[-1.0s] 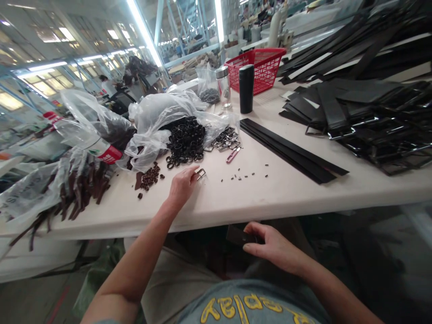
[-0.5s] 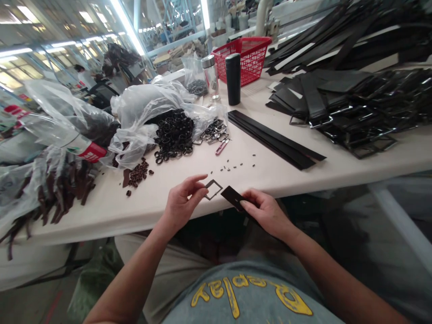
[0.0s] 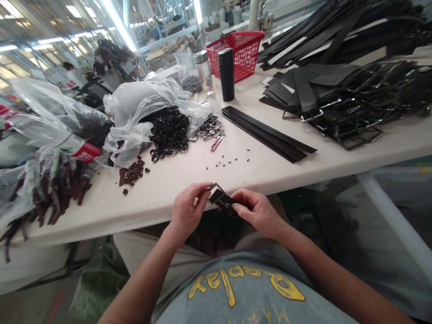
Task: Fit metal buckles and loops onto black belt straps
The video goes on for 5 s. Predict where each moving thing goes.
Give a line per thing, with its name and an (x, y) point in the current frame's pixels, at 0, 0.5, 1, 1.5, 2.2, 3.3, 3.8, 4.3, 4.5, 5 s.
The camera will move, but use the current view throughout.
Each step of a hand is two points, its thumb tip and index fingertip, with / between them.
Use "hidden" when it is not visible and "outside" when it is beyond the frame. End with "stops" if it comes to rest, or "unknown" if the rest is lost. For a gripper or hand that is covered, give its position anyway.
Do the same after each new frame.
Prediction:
black belt strap: (226, 202) (222, 201) (222, 203) (223, 204) (220, 201) (229, 213) (234, 210) (241, 235) (245, 137) (217, 163)
metal belt buckle: (215, 193) (225, 202) (226, 203) (226, 202) (226, 203) (225, 208) (225, 203) (227, 212) (227, 216) (223, 202)
left hand: (209, 193)/(212, 187) (221, 199)/(220, 194) (222, 200)/(222, 200) (226, 209)/(225, 206) (224, 206)/(222, 202) (216, 206)/(229, 200) (221, 205)/(225, 195) (237, 237)/(246, 234) (227, 219)/(231, 224) (225, 207)/(229, 205)
right hand: (234, 206)/(230, 206) (231, 207)/(228, 206) (228, 213)/(225, 214) (225, 211)/(230, 219) (227, 214)/(228, 220) (227, 209)/(229, 217) (232, 214)/(240, 222) (257, 215)/(256, 230) (222, 193)/(220, 204) (219, 208)/(214, 203)

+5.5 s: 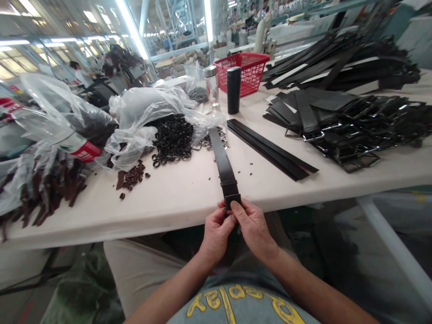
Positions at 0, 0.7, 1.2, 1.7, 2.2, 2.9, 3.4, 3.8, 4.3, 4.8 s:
black belt strap: (225, 169) (233, 158) (233, 159) (222, 170) (219, 165) (217, 168) (218, 169) (221, 167) (207, 178) (206, 181)
metal belt buckle: (232, 202) (247, 186) (246, 186) (231, 190) (232, 190) (235, 195) (236, 198) (234, 200) hidden hidden
black keeper loop: hidden hidden (177, 158) (206, 178) (223, 185) (230, 192) (227, 197) (232, 191) (222, 190) hidden
left hand: (236, 212)/(238, 214) (179, 164)/(179, 166) (180, 159)/(179, 161) (203, 173)/(204, 177) (223, 186)/(220, 185) (231, 194)/(232, 191) (231, 202)/(233, 195) (227, 197)/(223, 190) (213, 176)/(225, 180) (223, 188)/(236, 190)
right hand: (231, 201)/(222, 204) (241, 181)/(239, 186) (240, 182)/(239, 188) (228, 189)/(229, 196) (225, 190)/(226, 197) (226, 199)/(226, 201) (230, 205)/(227, 201) (229, 194)/(225, 198) (226, 199)/(227, 207) (223, 202)/(222, 209)

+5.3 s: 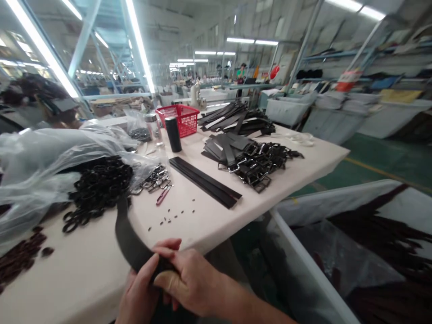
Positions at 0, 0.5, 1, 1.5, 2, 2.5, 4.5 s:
black belt strap: (133, 248) (130, 258) (139, 243) (126, 248) (126, 249) (123, 244) (248, 129)
left hand: (157, 250)/(170, 242) (174, 257)/(183, 245) (151, 255)/(161, 246) (158, 259)/(157, 256) (155, 257)/(144, 244) (156, 258)/(156, 236) (174, 279)/(184, 269)
right hand: (152, 283)/(145, 257) (161, 290)/(154, 262) (156, 272)/(164, 272) (157, 272)/(156, 269) (152, 283)/(151, 273) (161, 271)/(157, 270) (258, 124)/(262, 128)

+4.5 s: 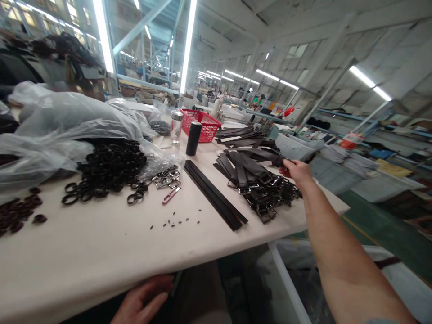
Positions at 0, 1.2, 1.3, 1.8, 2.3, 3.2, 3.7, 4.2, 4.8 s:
black belt strap: hidden (204, 192) (178, 235) (169, 280) (158, 310) (171, 309) (199, 248) (200, 247) (186, 249)
black keeper loop: hidden hidden hidden hidden hidden hidden hidden (129, 193) (143, 228)
left hand: (164, 293)/(172, 283) (162, 291)/(169, 249) (138, 272)/(155, 238) (134, 283)/(137, 259) (148, 307)/(150, 269) (164, 304)/(165, 307) (135, 283)/(136, 293) (127, 202)/(129, 202) (138, 224)/(138, 224)
right hand: (281, 157)/(284, 162) (230, 213)/(225, 203) (225, 234)/(217, 224) (206, 290)/(201, 264) outside/(162, 289) (163, 308)/(163, 314) (197, 255)/(201, 251) (198, 251)/(201, 250) (187, 251)/(189, 254)

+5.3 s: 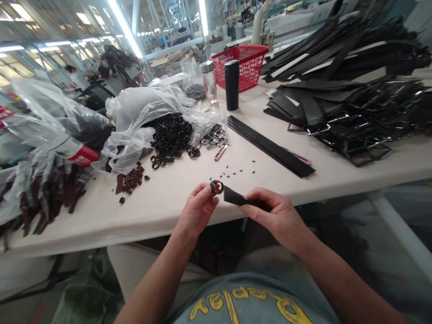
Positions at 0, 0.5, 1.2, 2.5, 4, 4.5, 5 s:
black belt strap: (242, 200) (239, 209) (254, 211) (237, 214) hidden hidden (272, 271)
black keeper loop: (217, 187) (236, 199) (225, 214) (229, 209) hidden hidden hidden
left hand: (211, 186)/(210, 190) (235, 210)/(229, 198) (229, 213)/(230, 207) (232, 212)/(230, 205) unknown
right hand: (241, 206)/(243, 206) (241, 216)/(240, 213) (258, 220)/(255, 216) (245, 220)/(241, 220) (176, 247)/(163, 231) unknown

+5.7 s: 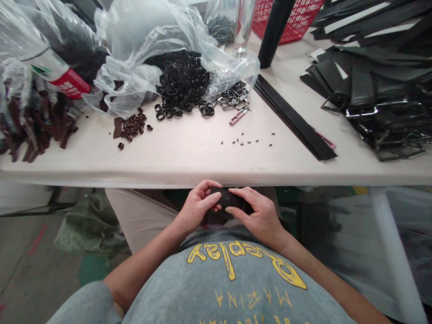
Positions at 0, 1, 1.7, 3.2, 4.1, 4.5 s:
black belt strap: (231, 200) (252, 191) (258, 187) (248, 172) (248, 172) (244, 173)
metal belt buckle: hidden hidden (229, 103) (232, 161) (248, 169) (246, 171)
left hand: (222, 193)/(220, 188) (162, 115)/(162, 114) (229, 107)/(230, 109) (233, 155)/(229, 156) (243, 174)/(241, 170) (248, 175)/(238, 174)
right hand: (229, 207)/(229, 193) (252, 195)/(251, 189) (259, 191)/(257, 185) (246, 176)/(247, 171) (244, 179)/(248, 181) (241, 178)/(245, 184)

